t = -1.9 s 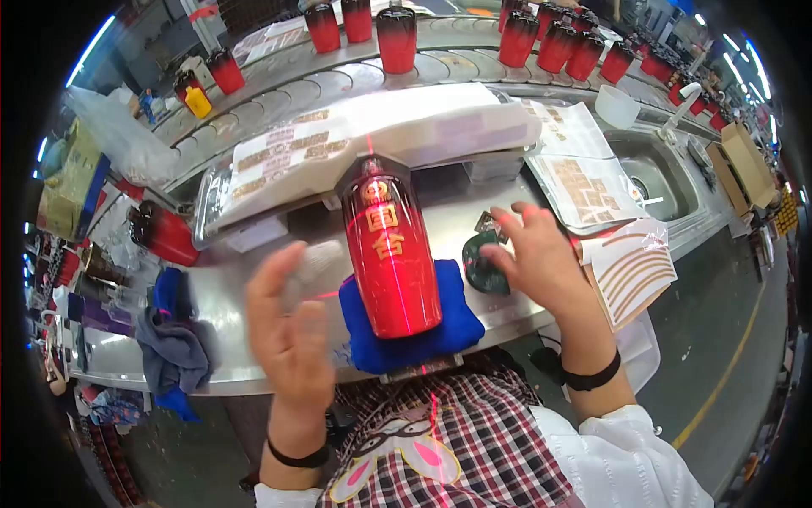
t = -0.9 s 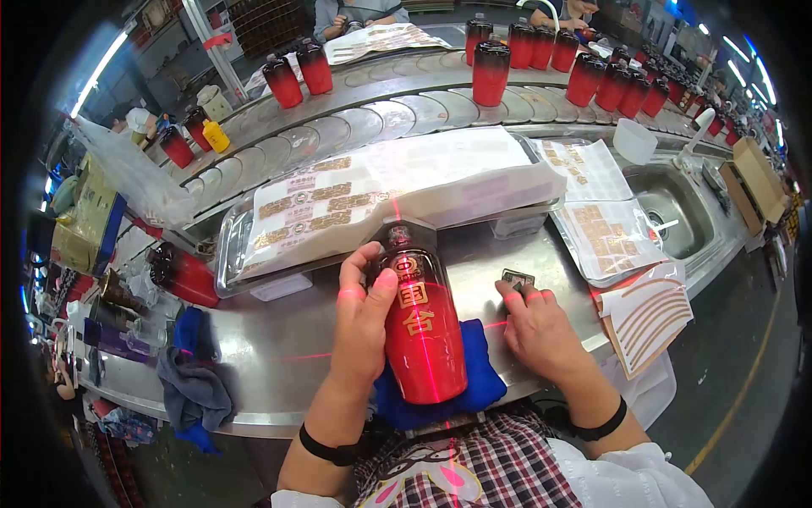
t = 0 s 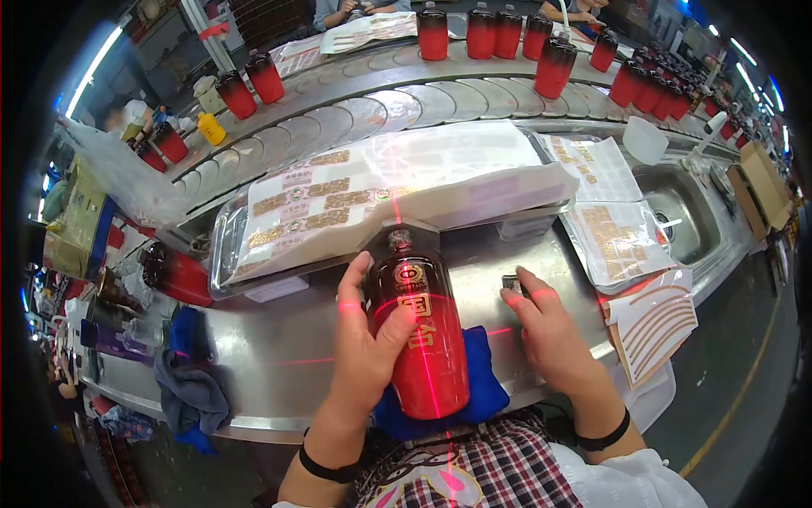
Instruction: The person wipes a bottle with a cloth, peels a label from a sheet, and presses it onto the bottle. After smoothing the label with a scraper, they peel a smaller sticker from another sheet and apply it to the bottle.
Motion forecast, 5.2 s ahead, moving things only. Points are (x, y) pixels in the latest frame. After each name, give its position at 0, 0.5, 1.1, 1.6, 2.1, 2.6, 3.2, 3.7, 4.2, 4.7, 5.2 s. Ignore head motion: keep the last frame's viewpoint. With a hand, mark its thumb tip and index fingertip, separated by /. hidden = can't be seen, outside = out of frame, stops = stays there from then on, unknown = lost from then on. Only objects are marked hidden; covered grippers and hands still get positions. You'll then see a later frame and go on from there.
dark green scraper: hidden hidden hidden hidden hidden (690, 413) (704, 470) (691, 488) (471, 301) (457, 284) (457, 284)
left hand: (408, 306)/(372, 258) (400, 309)/(368, 260) (389, 295)/(366, 252) (414, 337)/(368, 277) (402, 334)/(365, 277) outside/(161, 483) unknown
right hand: (522, 323)/(507, 290) (457, 327)/(422, 283) (457, 317)/(421, 272) (468, 353)/(430, 326) (468, 352)/(431, 325) unknown

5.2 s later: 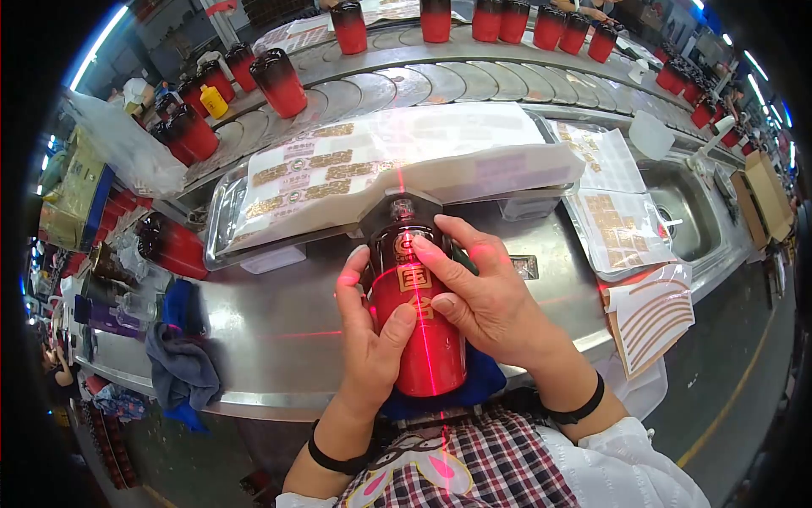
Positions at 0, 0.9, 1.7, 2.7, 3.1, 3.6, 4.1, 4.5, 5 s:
dark green scraper: (461, 255) (462, 259) (453, 255) hidden hidden hidden hidden (463, 231) (480, 254)
small white wiping cloth: hidden hidden hidden hidden hidden hidden hidden (398, 280) (403, 253)
left hand: (408, 305)/(366, 250) (411, 308)/(368, 251) (415, 306)/(373, 254) (392, 241)/(387, 224) (391, 240)/(385, 223) (398, 269)/(380, 225) (400, 286)/(374, 229) (444, 354)/(427, 280) (441, 323)/(429, 251)
right hand: (431, 302)/(418, 250) (433, 300)/(420, 247) (446, 234)/(452, 206) (454, 286)/(428, 245) (452, 285)/(427, 246) (455, 287)/(424, 250) (454, 287)/(422, 250) (456, 232)/(450, 196) (476, 238)/(474, 216)

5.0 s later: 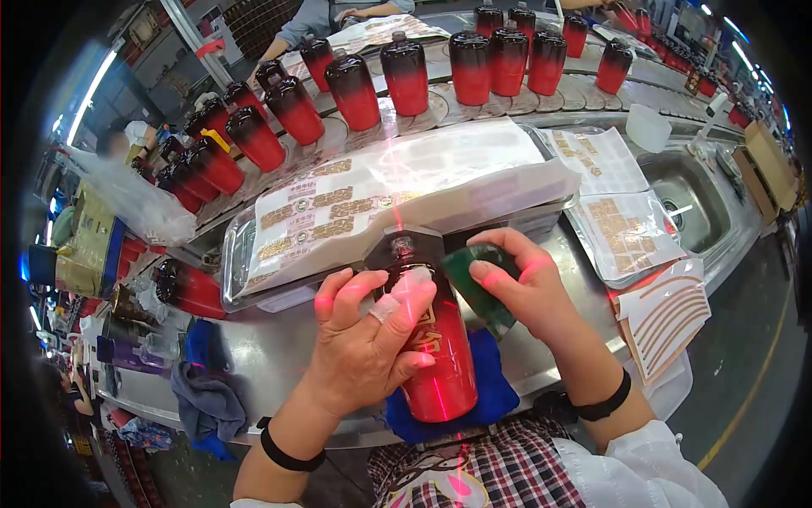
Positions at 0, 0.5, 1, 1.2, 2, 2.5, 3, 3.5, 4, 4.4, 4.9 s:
dark green scraper: (480, 283) (457, 238) (460, 311) (476, 299) (478, 336) (488, 333) (483, 331) (464, 296) (482, 312) stops
small white wiping cloth: (402, 293) (383, 279) (397, 318) (387, 327) (387, 357) (391, 354) (397, 320) (369, 333) (376, 262) (377, 256) (368, 253)
left hand: (443, 356)/(427, 288) (392, 310)/(373, 259) (432, 369)/(399, 308) (416, 377)/(383, 318) (432, 402)/(417, 339) (433, 399)/(419, 342) (431, 362)/(424, 307) (407, 368)/(391, 318) (381, 287)/(379, 261) (394, 273)/(389, 263) (406, 285)/(391, 254)
right hand: (474, 269)/(471, 246) (449, 255)/(449, 231) (456, 296)/(459, 287) (458, 303)/(464, 282) (480, 318)/(474, 316) (485, 319)/(484, 313) (481, 318)/(478, 313) (457, 293)/(465, 268) (475, 299)/(479, 286) stops

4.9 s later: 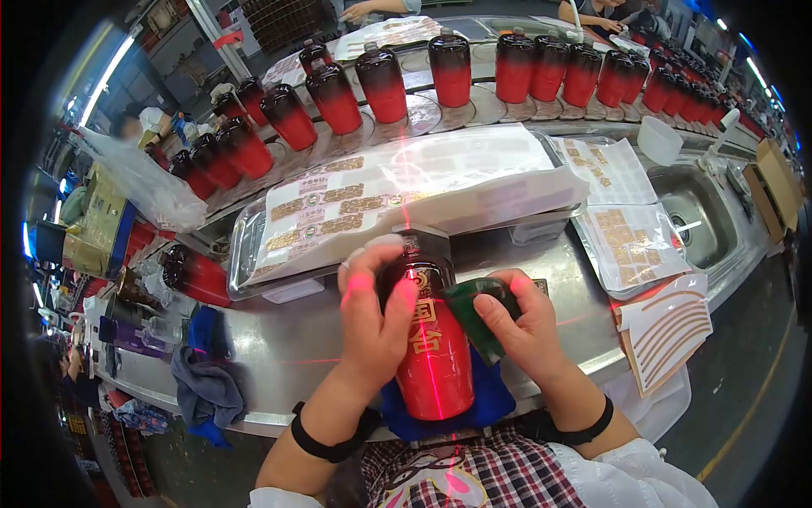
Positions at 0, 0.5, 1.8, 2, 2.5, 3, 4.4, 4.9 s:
small white wiping cloth: (376, 249) (405, 271) (423, 349) (407, 352) (384, 359) hidden (245, 270) (247, 271)
large white sheet of gold labels: (414, 189) (414, 189) (414, 189) (414, 189) (416, 196) (408, 196) (379, 201) (383, 200)
left hand: (411, 282)/(398, 251) (407, 308)/(407, 263) (457, 399)/(429, 328) (444, 404)/(410, 334) (414, 403)/(403, 355) (279, 285)/(274, 264) (268, 297)/(270, 283) (270, 298)/(272, 285)
right hand: (476, 300)/(479, 286) (486, 293)/(488, 278) (585, 335)/(575, 314) (658, 284)/(641, 266) (549, 200)/(527, 204) (567, 246)/(555, 237) (538, 234)/(519, 220) (541, 236)/(524, 221)

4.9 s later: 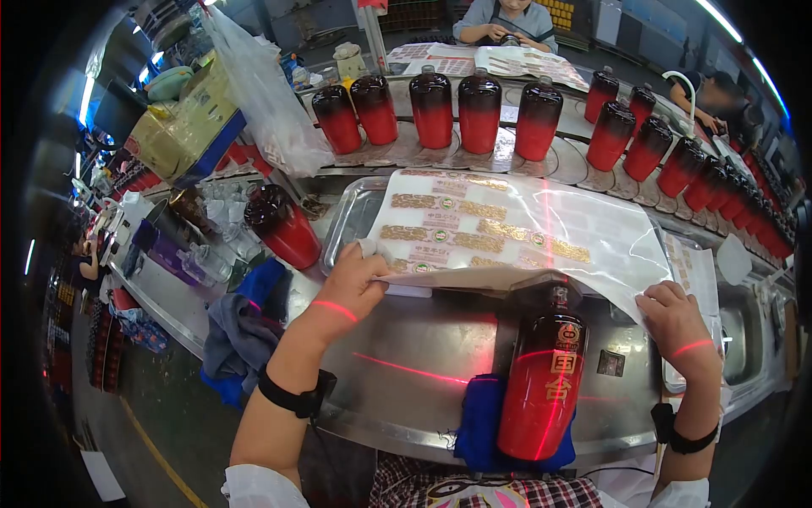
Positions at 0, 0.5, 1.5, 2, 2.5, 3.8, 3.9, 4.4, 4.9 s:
small white wiping cloth: (365, 249) (365, 281) (348, 255) (351, 253) hidden hidden hidden hidden hidden
large white sheet of gold labels: (519, 232) (492, 229) (495, 229) (494, 228) (500, 232) (547, 241) (551, 248) (536, 238) (528, 238)
white plastic water scoop: (733, 259) (733, 259) (733, 259) (733, 259) (733, 259) (731, 265) (738, 282) (731, 323) (728, 226)
left hand: (382, 288)/(390, 275) (365, 309)/(384, 294) (375, 290)/(367, 255) (387, 294)/(379, 256) (362, 248)/(357, 236) (354, 289)/(360, 273) (365, 286)/(370, 270) (377, 290)/(385, 274) (375, 285)/(383, 274)
right hand: (649, 322)/(643, 305) (640, 316)/(633, 300) (635, 316)/(627, 299) (631, 315)/(624, 297) (631, 315)/(625, 299) (737, 274)/(742, 275) (746, 288)/(752, 291) (733, 325)/(738, 322) (750, 247)/(756, 245)

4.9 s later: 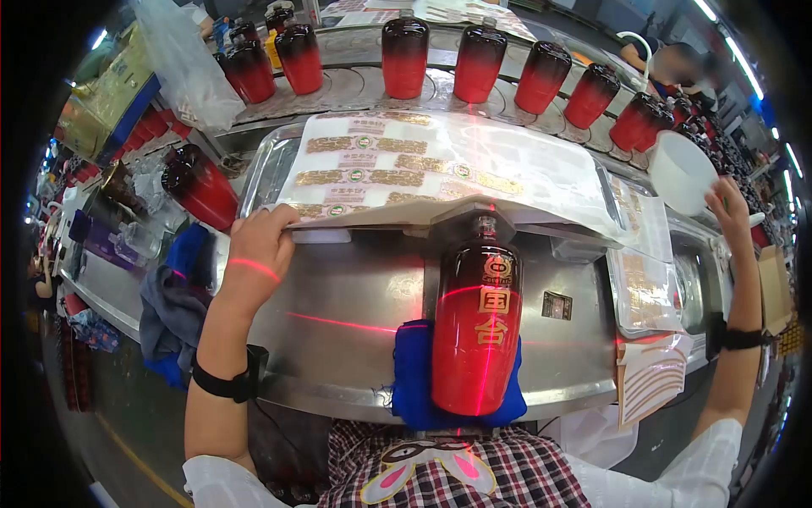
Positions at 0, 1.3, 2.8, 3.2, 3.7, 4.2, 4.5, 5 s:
large white sheet of gold labels: (450, 171) (437, 170) (483, 178) (451, 177) (451, 173) (447, 176) stops
white plastic water scoop: (683, 173) (463, 114) (681, 207) (683, 209) (679, 206) (678, 195) (683, 192) (684, 192)
left hand: (285, 233)/(292, 220) (283, 232)/(291, 219) (291, 224)/(296, 215) (294, 175)/(281, 178) (320, 185)/(310, 171) (324, 209)/(330, 195) (299, 203)/(295, 194) (293, 195)/(273, 195)
right hand: (709, 195)/(715, 194) (503, 128)/(511, 106) (684, 216)/(691, 220) (697, 219)/(703, 212) (689, 197)/(691, 187) (677, 209)/(677, 193) (672, 217)/(671, 199) (667, 225)/(666, 207)

